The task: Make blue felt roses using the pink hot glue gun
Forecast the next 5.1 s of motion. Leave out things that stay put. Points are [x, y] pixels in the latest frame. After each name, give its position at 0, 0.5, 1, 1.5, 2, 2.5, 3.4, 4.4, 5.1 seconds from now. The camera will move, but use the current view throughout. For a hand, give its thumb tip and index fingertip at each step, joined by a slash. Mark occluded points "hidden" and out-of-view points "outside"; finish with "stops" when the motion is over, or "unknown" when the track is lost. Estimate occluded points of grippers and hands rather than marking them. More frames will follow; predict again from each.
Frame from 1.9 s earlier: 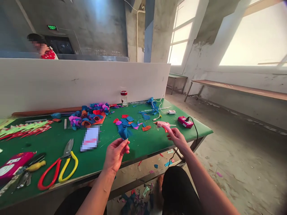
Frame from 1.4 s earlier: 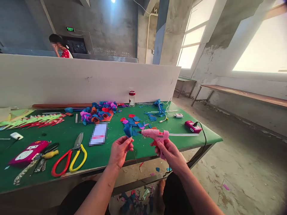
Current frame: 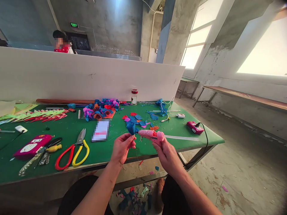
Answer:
pink hot glue gun: [152, 136] [153, 136] [155, 135] [152, 137] [151, 137] [151, 138] [157, 136] [172, 132] [174, 133]
right hand: [155, 144]/[153, 141] [156, 144]/[153, 141] [157, 144]/[155, 140] [155, 146]/[153, 144] [154, 146]/[151, 143] [155, 146]/[152, 144] [159, 138]/[154, 140] [172, 132]/[175, 134] [140, 137]/[137, 133]

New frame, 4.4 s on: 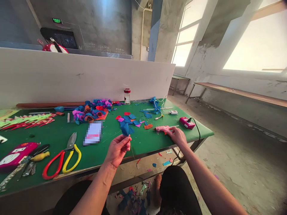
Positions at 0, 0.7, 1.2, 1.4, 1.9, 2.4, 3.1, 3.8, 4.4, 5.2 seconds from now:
blue felt rose: [125, 128] [125, 128] [125, 129] [126, 128] [124, 129] [126, 128] [126, 129] [124, 129] [130, 136] [119, 130]
left hand: [130, 138]/[129, 137] [130, 137]/[130, 136] [131, 137]/[129, 136] [131, 137]/[128, 136] [129, 137]/[126, 137] [131, 138]/[128, 139] [130, 139]/[129, 137] [128, 138]/[127, 137] [132, 142]/[130, 140] [124, 140]/[123, 141]
right hand: [165, 129]/[168, 132] [133, 137]/[130, 133] [135, 140]/[130, 133] [134, 144]/[129, 133] [138, 132]/[133, 136] [127, 137]/[128, 136] [134, 134]/[131, 133] [136, 132]/[132, 136] [133, 146]/[134, 138] [151, 135]/[149, 136]

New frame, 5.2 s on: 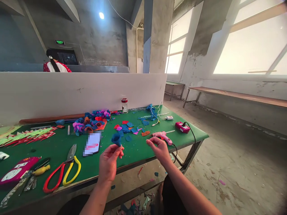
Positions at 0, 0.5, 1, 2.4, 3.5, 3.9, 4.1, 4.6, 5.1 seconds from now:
blue felt rose: [117, 139] [116, 139] [108, 140] [106, 140] [110, 139] [111, 139] [113, 139] [127, 141] [129, 139]
blue felt petal: hidden hidden hidden [129, 132] [136, 143] [135, 145] [135, 142] [137, 155] [133, 154]
left hand: [122, 148]/[121, 148] [115, 148]/[115, 148] [113, 149]/[114, 148] [112, 148]/[112, 147] [116, 147]/[116, 146] [117, 147]/[117, 146] [118, 147]/[119, 147] [135, 151]/[133, 150] [132, 149]/[130, 151]
right hand: [147, 142]/[146, 143] [136, 129]/[134, 129] [130, 131]/[127, 132] [133, 131]/[131, 132] [138, 141]/[135, 141] [139, 140]/[140, 141] [137, 144]/[139, 143] [133, 155]/[133, 149] [166, 137]/[171, 139]

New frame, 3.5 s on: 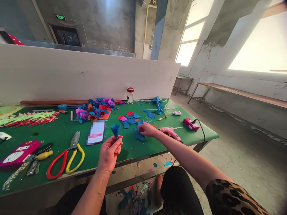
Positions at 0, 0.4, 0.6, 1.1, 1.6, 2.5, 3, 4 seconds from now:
blue felt rose: [116, 130] [117, 131] [119, 131] [134, 134] [135, 131] [138, 133] stops
pink hot glue gun: [170, 131] [170, 131] [170, 131] [170, 131] [169, 130] [166, 142] [154, 141] [152, 142]
blue felt petal: [141, 136] [140, 137] [140, 134] [145, 150] [139, 148] stops
left hand: [122, 139]/[122, 138] [123, 140]/[124, 139] [125, 140]/[125, 139] [144, 146]/[140, 144] [139, 142]/[136, 144] [138, 144]/[137, 145] stops
right hand: [143, 134]/[140, 134] [145, 133]/[145, 134] [143, 137]/[144, 136] [140, 149]/[140, 143] [174, 132]/[178, 136] [169, 147]/[165, 146] [158, 145]/[150, 146] [157, 147]/[152, 146]

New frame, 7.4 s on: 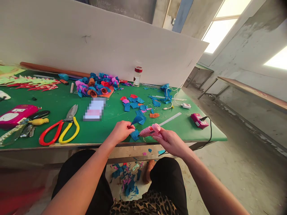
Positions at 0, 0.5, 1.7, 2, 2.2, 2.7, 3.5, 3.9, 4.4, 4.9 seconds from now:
blue felt rose: [137, 119] [137, 120] [137, 119] [137, 120] [136, 117] [132, 116] [135, 116] [133, 116] [137, 120] [141, 120]
pink hot glue gun: [151, 131] [155, 129] [153, 132] [162, 129] [166, 126] [169, 124] [177, 127] stops
blue felt petal: [135, 135] [135, 133] [135, 135] [136, 135] [136, 136] [135, 136] [147, 120] [147, 117] [150, 119] [147, 122]
left hand: [134, 130]/[134, 131] [133, 130]/[134, 132] [133, 131]/[134, 132] [134, 130]/[134, 131] [136, 130]/[135, 130] [136, 129]/[133, 129] [130, 126]/[132, 127] [134, 127]/[133, 129] [136, 132]/[135, 134] [139, 134]/[137, 133]
right hand: [155, 136]/[149, 134] [158, 134]/[154, 135] [156, 137]/[153, 138] [165, 132]/[160, 132] [170, 127]/[166, 131] [167, 123]/[171, 126] [152, 122]/[149, 127] [154, 121]/[151, 126] [154, 122]/[149, 127] [149, 123]/[145, 128]

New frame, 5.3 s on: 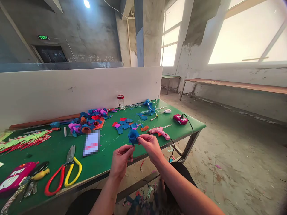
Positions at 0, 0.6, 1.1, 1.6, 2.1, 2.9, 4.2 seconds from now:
blue felt rose: [133, 137] [133, 138] [134, 138] [134, 138] [135, 138] [134, 137] [131, 144]
blue felt petal: [136, 137] [137, 138] [137, 139] [138, 139] [139, 139] [137, 139] [133, 145]
right hand: [138, 138]/[137, 143] [137, 140]/[136, 144] [137, 139]/[136, 144] [139, 136]/[135, 141] [141, 138]/[138, 141] [135, 146]/[136, 141] [137, 153]/[135, 143]

